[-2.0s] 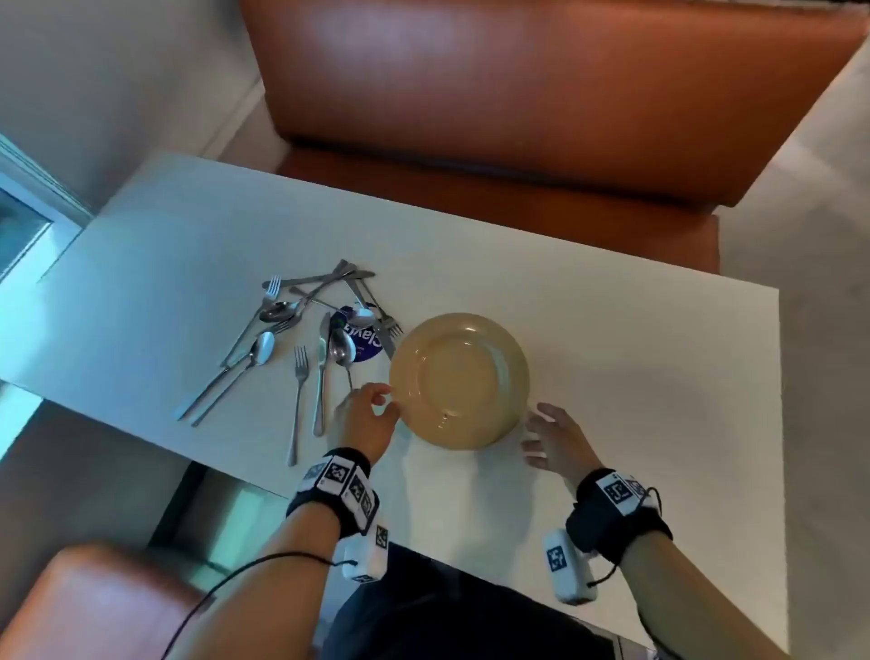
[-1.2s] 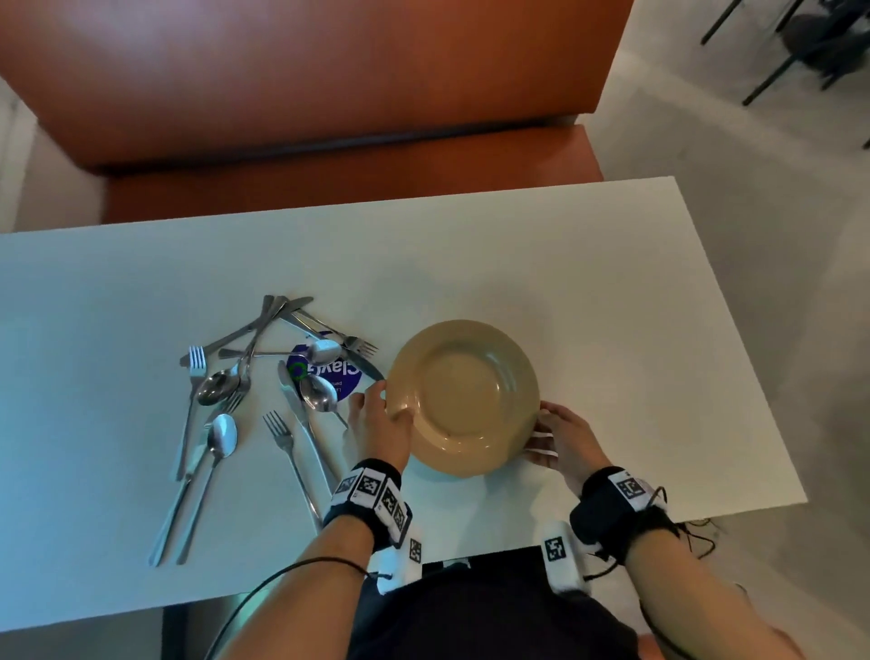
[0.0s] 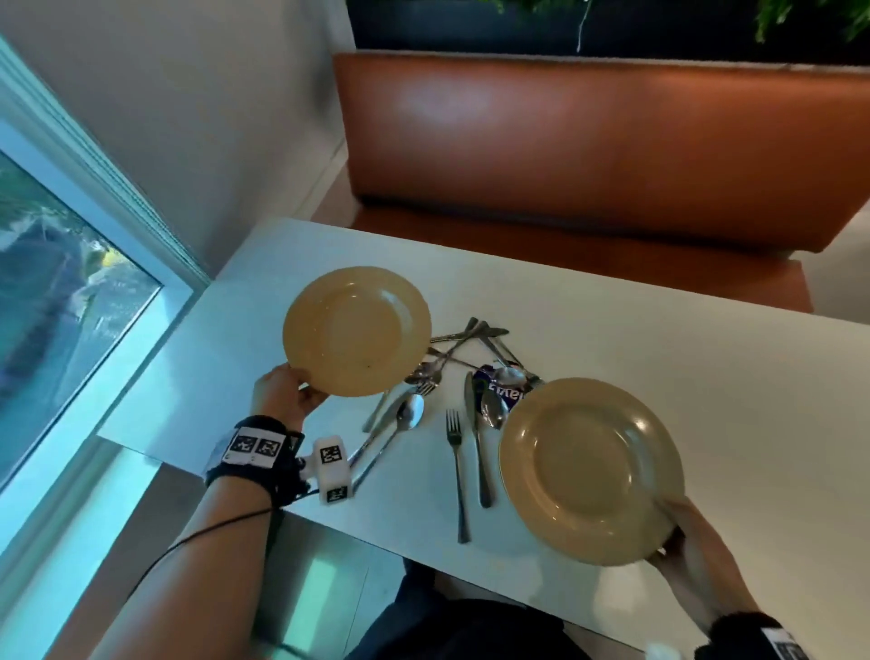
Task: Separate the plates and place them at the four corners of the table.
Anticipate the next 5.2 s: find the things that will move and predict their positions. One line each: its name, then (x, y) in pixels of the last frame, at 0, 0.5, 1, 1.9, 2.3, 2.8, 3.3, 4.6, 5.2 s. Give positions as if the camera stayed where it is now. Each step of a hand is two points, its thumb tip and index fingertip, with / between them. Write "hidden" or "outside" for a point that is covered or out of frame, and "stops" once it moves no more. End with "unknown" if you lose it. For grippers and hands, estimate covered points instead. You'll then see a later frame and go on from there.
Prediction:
tan plate: (357, 331) (344, 305) (335, 288) stops
tan plate: (591, 469) (535, 450) (485, 432) (441, 446) (359, 444) (277, 400) stops
tan plate: hidden hidden hidden hidden (469, 495) (461, 498) (449, 503) (660, 420) (692, 368)
tan plate: hidden hidden hidden hidden hidden hidden hidden (715, 642) (710, 594)

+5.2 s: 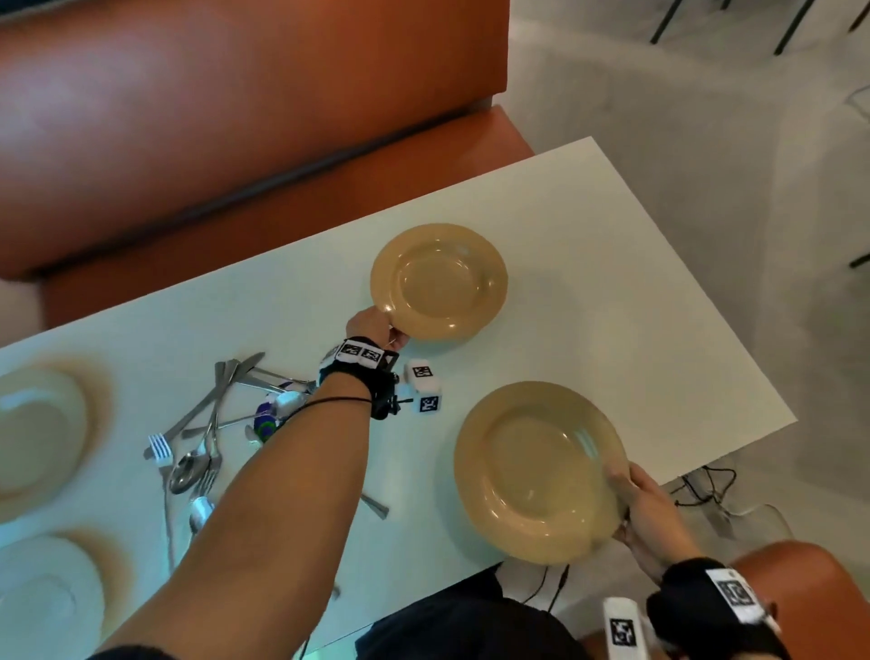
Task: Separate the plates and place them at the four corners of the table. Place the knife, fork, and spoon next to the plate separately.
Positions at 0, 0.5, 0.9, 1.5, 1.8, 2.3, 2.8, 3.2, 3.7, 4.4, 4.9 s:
tan plate: (540, 471) (522, 440) (509, 420) (516, 415) stops
metal spoon: (201, 520) (201, 520) (201, 520) (201, 520) (201, 520) (215, 555) (223, 573) (231, 583) (260, 572) (272, 573) (247, 587)
metal table knife: (184, 569) (184, 569) (184, 569) (184, 569) (184, 569) (184, 569) (184, 569) (184, 569) (184, 569) (180, 600) (151, 592)
left hand: (390, 321)/(397, 312) (358, 381)/(361, 377) (302, 658)/(313, 648) outside outside (189, 606)/(196, 596) (198, 625)/(200, 609) (201, 643)/(206, 627) (164, 616)/(161, 597) (166, 657)/(158, 639) (141, 644)/(136, 630)
right hand: (613, 472)/(598, 459) (587, 453)/(578, 442) (566, 450)/(563, 440) (552, 490)/(556, 491) (531, 561)/(527, 563) (384, 629)/(380, 633) (275, 611)/(273, 621) (205, 601)/(207, 602) (231, 585)/(233, 591) (242, 592)/(247, 591) (222, 608)/(220, 605)

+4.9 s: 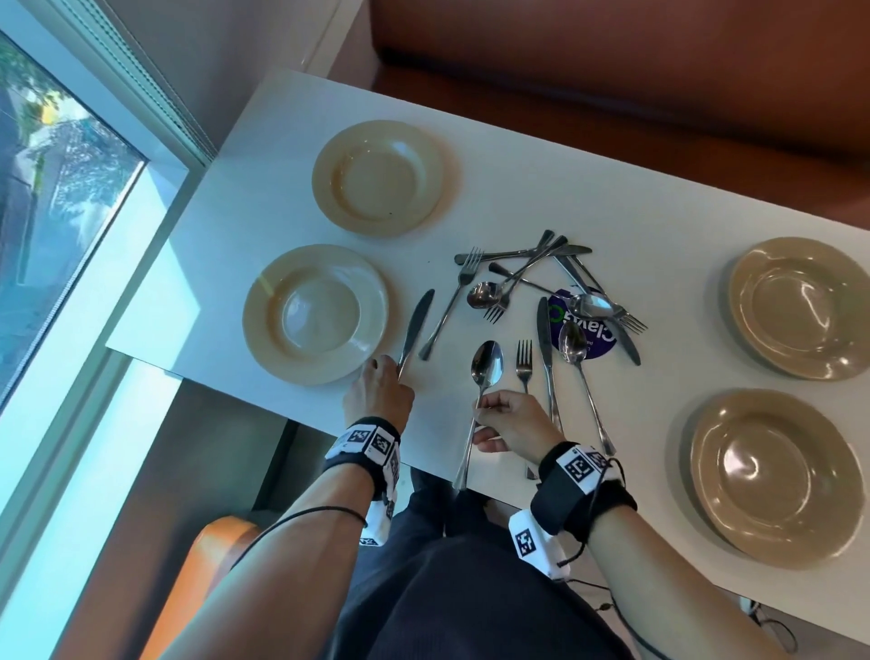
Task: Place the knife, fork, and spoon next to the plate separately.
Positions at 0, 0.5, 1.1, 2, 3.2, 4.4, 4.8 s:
metal spoon: (476, 412) (491, 408) (502, 410) (529, 422) (433, 384) (441, 389) (443, 386)
metal table knife: (404, 357) (407, 349) (423, 312) hidden (409, 350) stops
metal fork: (451, 305) (451, 305) (451, 305) (448, 299) (225, 307) (237, 302) (237, 302)
left hand: (396, 387)/(393, 375) (397, 373)/(395, 367) (434, 334)/(429, 318) (451, 324)/(451, 320) (215, 316)/(216, 310) (394, 376)/(411, 353) (384, 382)/(405, 350)
right hand: (474, 413)/(474, 410) (488, 409)/(489, 405) (500, 406)/(501, 406) (529, 416)/(526, 420) (425, 382)/(425, 383) (438, 385)/(432, 390) (440, 383)/(438, 388)

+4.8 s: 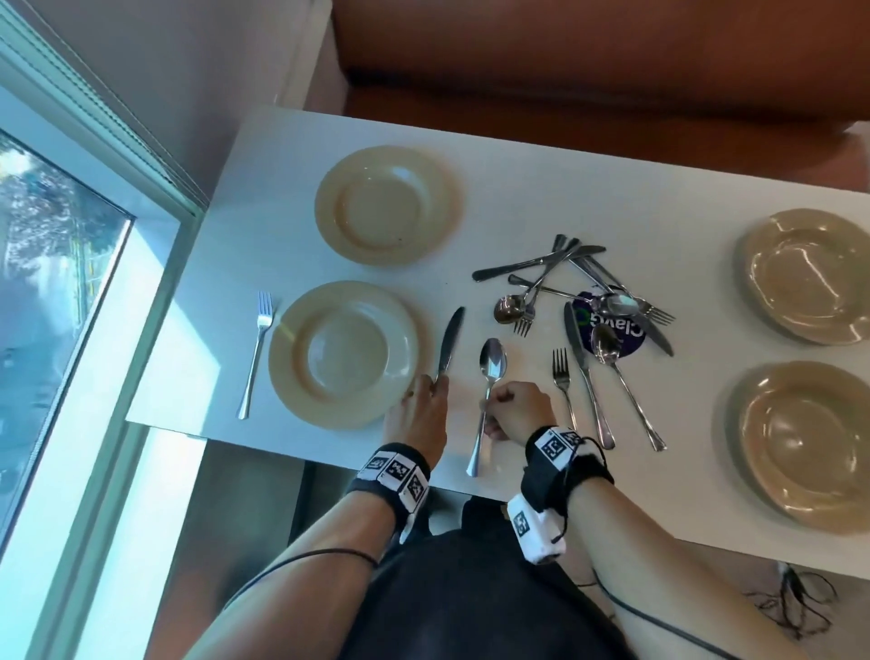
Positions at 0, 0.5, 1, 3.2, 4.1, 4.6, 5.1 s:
metal spoon: (484, 406) (474, 390) (462, 381) (469, 389) stops
metal table knife: (537, 261) (537, 261) (537, 261) hidden (543, 244) (538, 243) hidden
right hand: (483, 404)/(483, 410) (473, 389)/(470, 391) (458, 383)/(455, 382) unknown

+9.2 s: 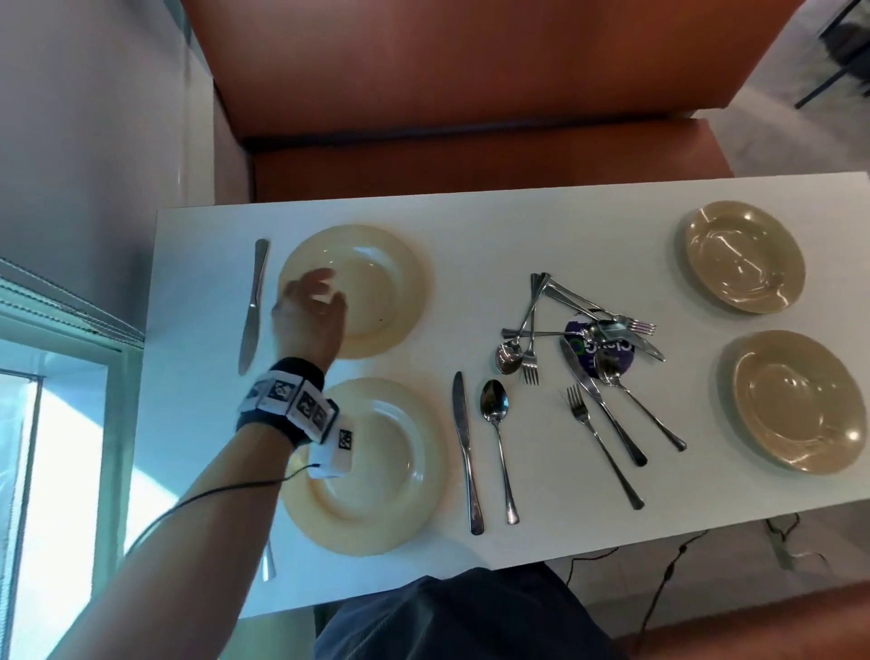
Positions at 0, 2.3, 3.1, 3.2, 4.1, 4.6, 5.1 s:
metal spoon: (523, 323) hidden (216, 303) (216, 303) hidden hidden (223, 303)

